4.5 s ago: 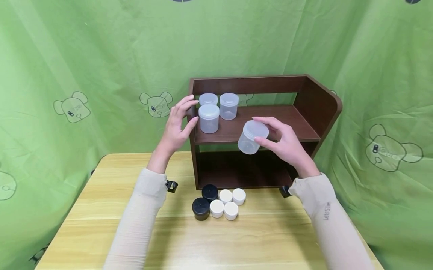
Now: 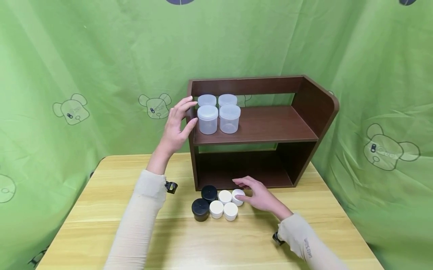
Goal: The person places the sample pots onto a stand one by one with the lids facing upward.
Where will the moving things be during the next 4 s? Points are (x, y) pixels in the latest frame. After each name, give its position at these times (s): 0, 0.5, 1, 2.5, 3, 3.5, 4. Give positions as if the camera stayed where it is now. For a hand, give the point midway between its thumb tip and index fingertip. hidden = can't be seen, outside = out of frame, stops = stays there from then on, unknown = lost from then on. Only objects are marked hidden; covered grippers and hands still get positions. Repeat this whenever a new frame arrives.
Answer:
small white pot: (238, 197) (239, 197) (239, 198) (241, 180) (243, 168) (246, 154) (250, 135)
right hand: (244, 187) (245, 195) (245, 195) (249, 177) (251, 165) (255, 150) (260, 130)

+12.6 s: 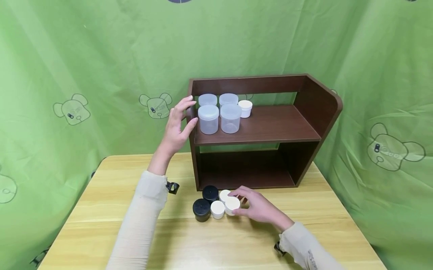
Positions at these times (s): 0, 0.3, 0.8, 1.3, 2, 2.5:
small white pot: (232, 205) (232, 201) (234, 188) (238, 169) (248, 144) (253, 127)
right hand: (240, 203) (241, 199) (242, 186) (247, 166) (258, 140) (263, 123)

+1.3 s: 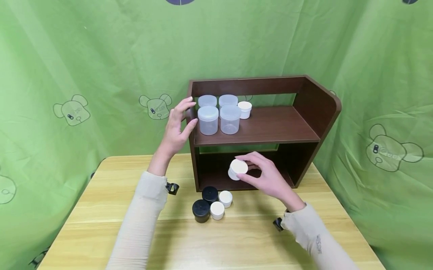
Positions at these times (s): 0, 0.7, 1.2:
small white pot: (237, 170) (248, 145) (253, 127)
right hand: (246, 167) (257, 141) (263, 124)

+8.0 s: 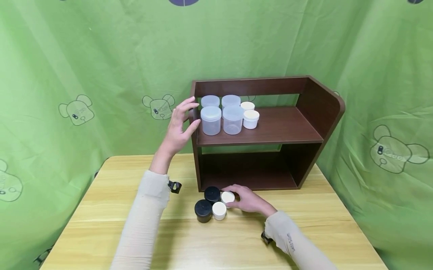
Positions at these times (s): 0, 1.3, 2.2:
small white pot: (227, 199) (231, 190) (238, 162)
right hand: (234, 196) (237, 187) (245, 158)

